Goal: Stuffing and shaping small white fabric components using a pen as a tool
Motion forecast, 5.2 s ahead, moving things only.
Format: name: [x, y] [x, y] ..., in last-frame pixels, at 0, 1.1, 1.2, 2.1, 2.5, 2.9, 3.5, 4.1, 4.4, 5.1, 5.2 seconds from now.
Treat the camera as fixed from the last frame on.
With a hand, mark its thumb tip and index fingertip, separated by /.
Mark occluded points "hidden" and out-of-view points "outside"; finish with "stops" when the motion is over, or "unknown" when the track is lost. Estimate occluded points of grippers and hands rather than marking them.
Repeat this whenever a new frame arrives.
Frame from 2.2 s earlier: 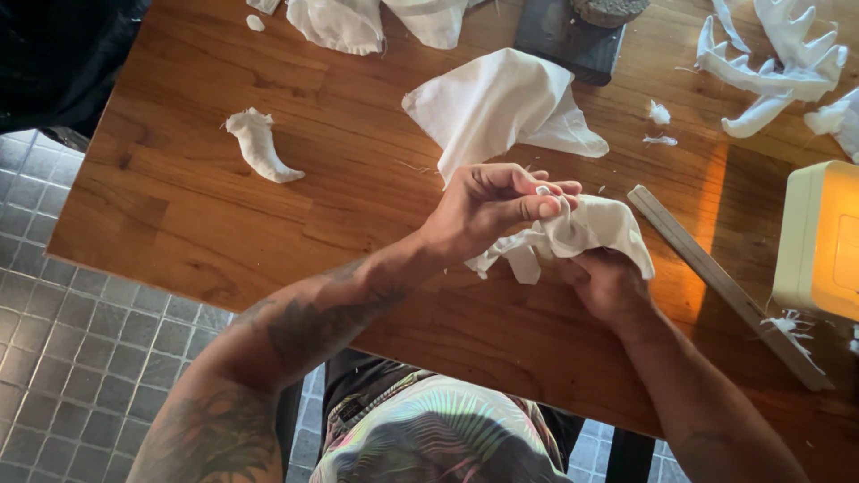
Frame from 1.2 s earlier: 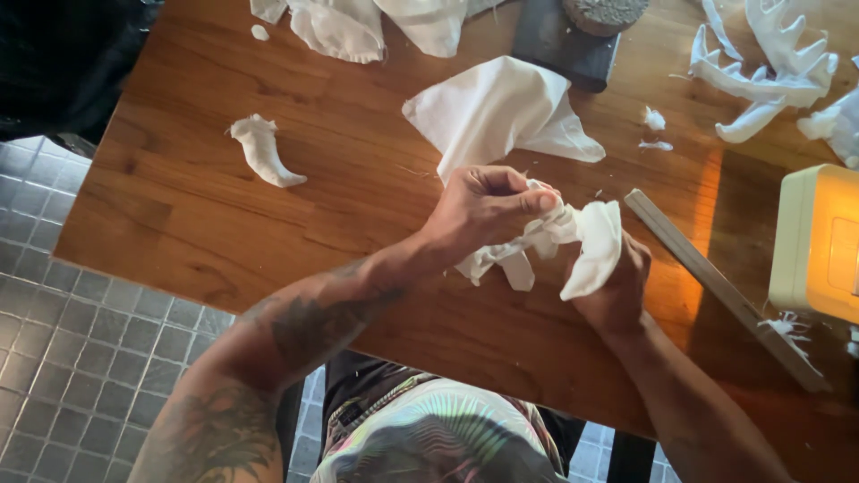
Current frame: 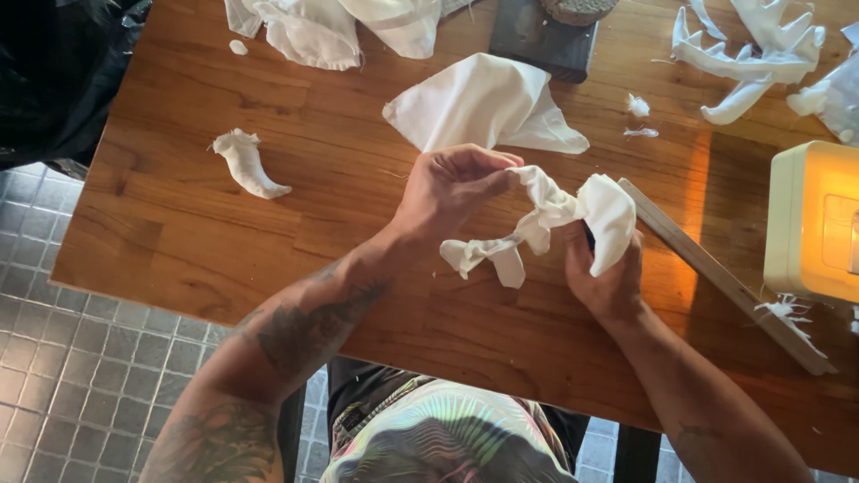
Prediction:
white multi-pointed sewn fabric piece: [550, 215] [575, 185] [559, 168] [521, 157] [544, 184] [569, 190] [583, 195] [543, 216] [542, 236] [516, 182] [517, 184]
blue pen: [589, 239] [570, 195] [568, 189] [569, 205] [588, 196] [649, 176] [647, 194] [640, 224] [595, 220] [554, 216] [544, 214]
left hand: [528, 178]/[523, 170] [540, 217]/[542, 202] [524, 193]/[522, 185] [521, 188]/[512, 148] [533, 215]/[540, 159] [526, 195]/[550, 185] [530, 198]/[526, 198] [519, 186]/[518, 206] [516, 185]/[510, 199] [506, 176]/[509, 177] [515, 179]/[517, 176]
right hand: [568, 215]/[584, 220] [598, 195]/[590, 216] [575, 204]/[573, 215] [580, 221]/[578, 226] [561, 215]/[564, 203] [606, 192]/[606, 191] [622, 208]/[627, 216] [611, 211]/[585, 214] [573, 223]/[551, 198] [563, 243]/[551, 228] [556, 240]/[543, 222]

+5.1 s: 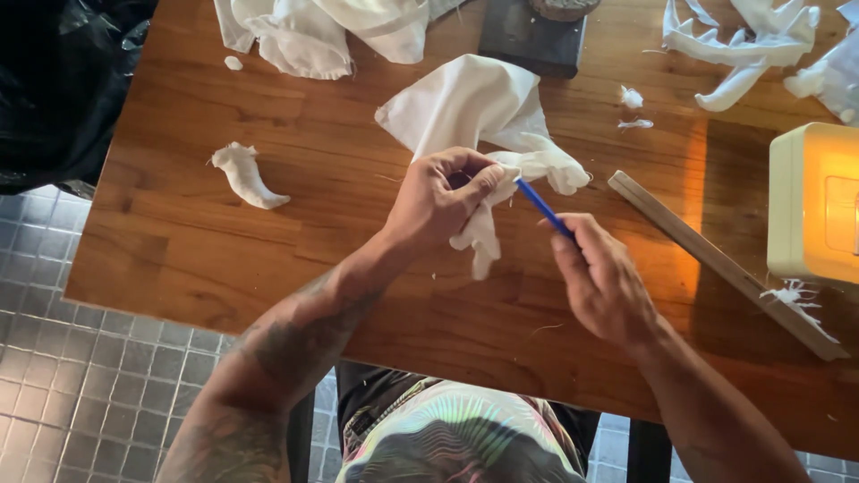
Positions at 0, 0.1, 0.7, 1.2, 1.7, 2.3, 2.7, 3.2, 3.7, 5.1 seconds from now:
white multi-pointed sewn fabric piece: [507, 181] [508, 183] [539, 205] [533, 216] [524, 218] [521, 217] [522, 216] [530, 219] [517, 220] [519, 215]
left hand: [497, 176]/[500, 177] [506, 178]/[508, 176] [545, 239]/[562, 229] [517, 196]/[498, 156] [526, 193]/[528, 183] [528, 190]/[529, 183] [531, 205]/[531, 191] [538, 209]/[544, 203] [521, 191]/[524, 204] [511, 178]/[530, 183]
right hand: [558, 239]/[546, 226] [550, 237]/[537, 220] [545, 240]/[548, 237] [538, 239]/[539, 247] [549, 233]/[545, 248] [535, 221]/[534, 243] [550, 236]/[540, 251] [542, 232]/[543, 268] [543, 234]/[544, 267] [538, 233]/[526, 246]

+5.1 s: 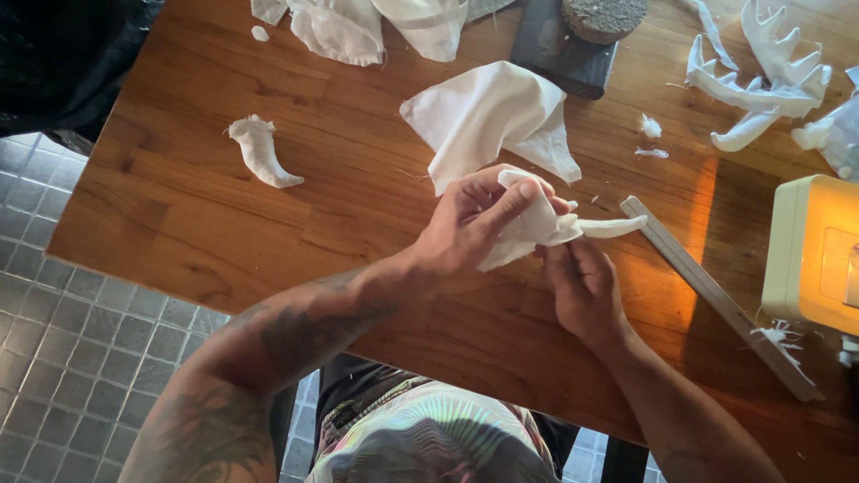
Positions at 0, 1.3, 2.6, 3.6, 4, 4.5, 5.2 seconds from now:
white multi-pointed sewn fabric piece: [540, 224] [548, 241] [540, 247] [505, 200] [510, 199] [541, 224] [534, 226]
blue pen: hidden hidden hidden [590, 268] [542, 239] [561, 244] hidden
left hand: [545, 187]/[561, 194] [548, 197]/[546, 192] [568, 221]/[571, 221] [477, 123]/[505, 112] [481, 130]/[510, 117] [544, 184]/[564, 171] [551, 209]/[561, 213]
right hand: [551, 244]/[536, 256] [558, 245]/[558, 269] [554, 254]/[543, 270] [597, 263]/[572, 267] [555, 257]/[543, 236] [560, 253]/[554, 243] [555, 232]/[554, 236]

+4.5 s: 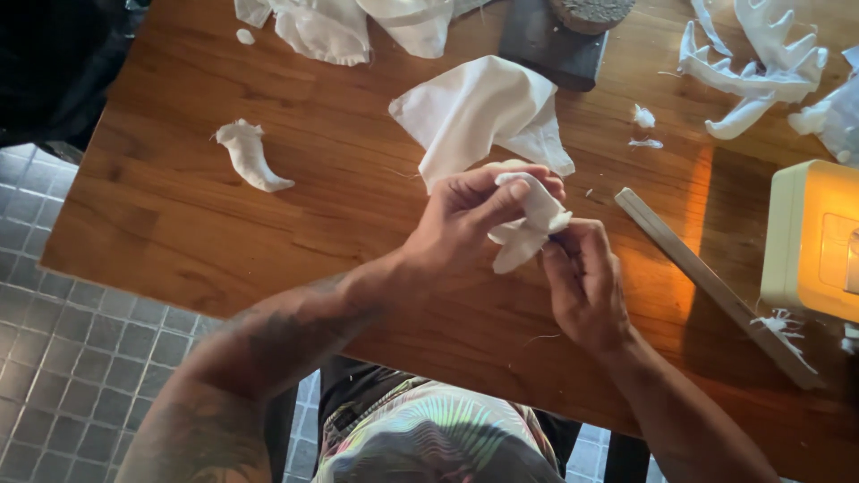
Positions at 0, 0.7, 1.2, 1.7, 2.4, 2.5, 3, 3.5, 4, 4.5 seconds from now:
white multi-pointed sewn fabric piece: [532, 220] [525, 221] [529, 222] [525, 230] [534, 228] [534, 224] [534, 224] [553, 221] [544, 228] [547, 234]
left hand: [532, 180]/[552, 165] [540, 204]/[550, 208] [538, 215]/[547, 220] [538, 217]/[548, 224] [542, 209]/[535, 175] [541, 201]/[536, 176] [526, 189]/[526, 184] [538, 203]/[539, 197] [538, 201]/[541, 190] [542, 214]/[542, 206]
right hand: [552, 248]/[546, 238] [547, 228]/[546, 231] [551, 246]/[540, 236] [549, 235]/[544, 236] [560, 240]/[546, 229] [562, 240]/[547, 229] [559, 237]/[548, 236] [574, 238]/[565, 237] [562, 241]/[557, 244] [561, 245]/[556, 248]

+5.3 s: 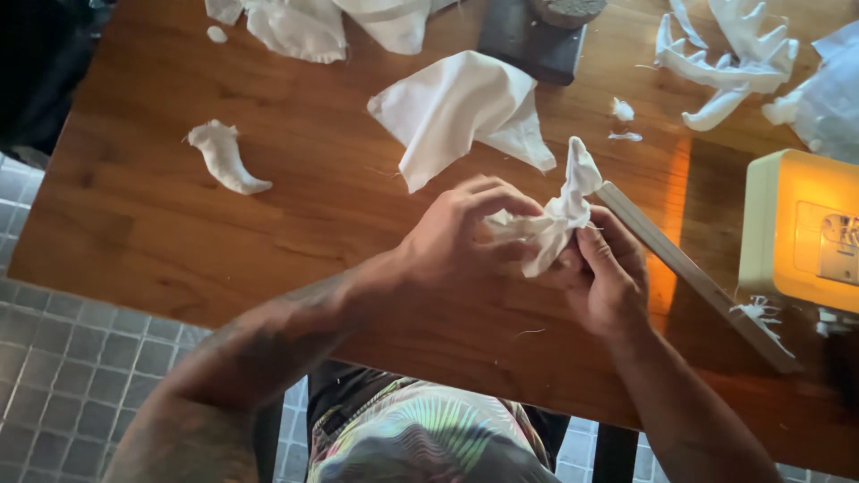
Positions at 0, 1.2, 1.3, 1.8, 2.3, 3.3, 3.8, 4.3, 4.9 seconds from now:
white multi-pointed sewn fabric piece: [561, 217] [514, 246] [509, 254] [559, 232] [521, 246] [517, 254] [576, 229] [543, 247] [550, 230]
blue pen: hidden [562, 230] [558, 229] [660, 249] [544, 342] [573, 314] [591, 321] [593, 249] [603, 209]
left hand: [534, 250]/[540, 210] [513, 219]/[514, 219] [513, 227]/[513, 227] [516, 261]/[533, 211] [502, 198]/[506, 187] [506, 221]/[500, 224] [517, 217]/[522, 210] [530, 256]/[525, 280] [523, 218]/[525, 204]
right hand: [589, 227]/[569, 214] [550, 236]/[558, 217] [522, 256]/[535, 254] [593, 236]/[619, 233] [558, 298]/[538, 289] [542, 268]/[547, 266] [603, 247]/[612, 247] [565, 226]/[566, 220] [573, 242]/[569, 241]

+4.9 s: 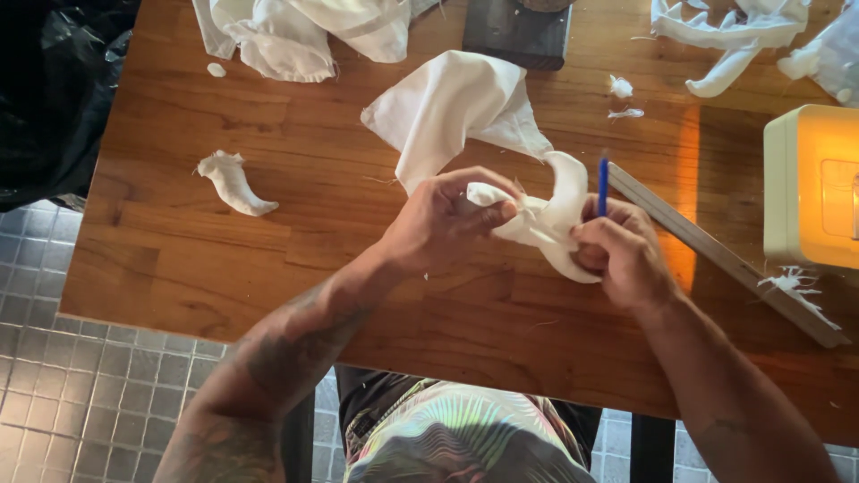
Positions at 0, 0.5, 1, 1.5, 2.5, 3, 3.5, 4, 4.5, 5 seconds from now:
white multi-pointed sewn fabric piece: [548, 220] [493, 178] [509, 204] [508, 201] [515, 222] [512, 221] [508, 217] [521, 210] [518, 212] [531, 218]
blue pen: [603, 192] [541, 221] [548, 239] hidden hidden hidden hidden hidden hidden hidden
left hand: [516, 211]/[518, 197] [465, 139]/[487, 162] [518, 202]/[508, 222] [519, 222]/[516, 196] [511, 221]/[515, 209] [507, 215]/[510, 204] [503, 202]/[515, 191] [491, 189]/[502, 178] [493, 193]/[498, 202] [502, 211]/[513, 194]
right hand: [575, 229]/[571, 229] [556, 237]/[554, 229] [540, 236]/[538, 231] [537, 231]/[540, 250] [540, 236]/[541, 244] [548, 234]/[548, 240] [540, 240]/[535, 254] [550, 232]/[541, 248] [553, 236]/[546, 254] [564, 232]/[554, 256]

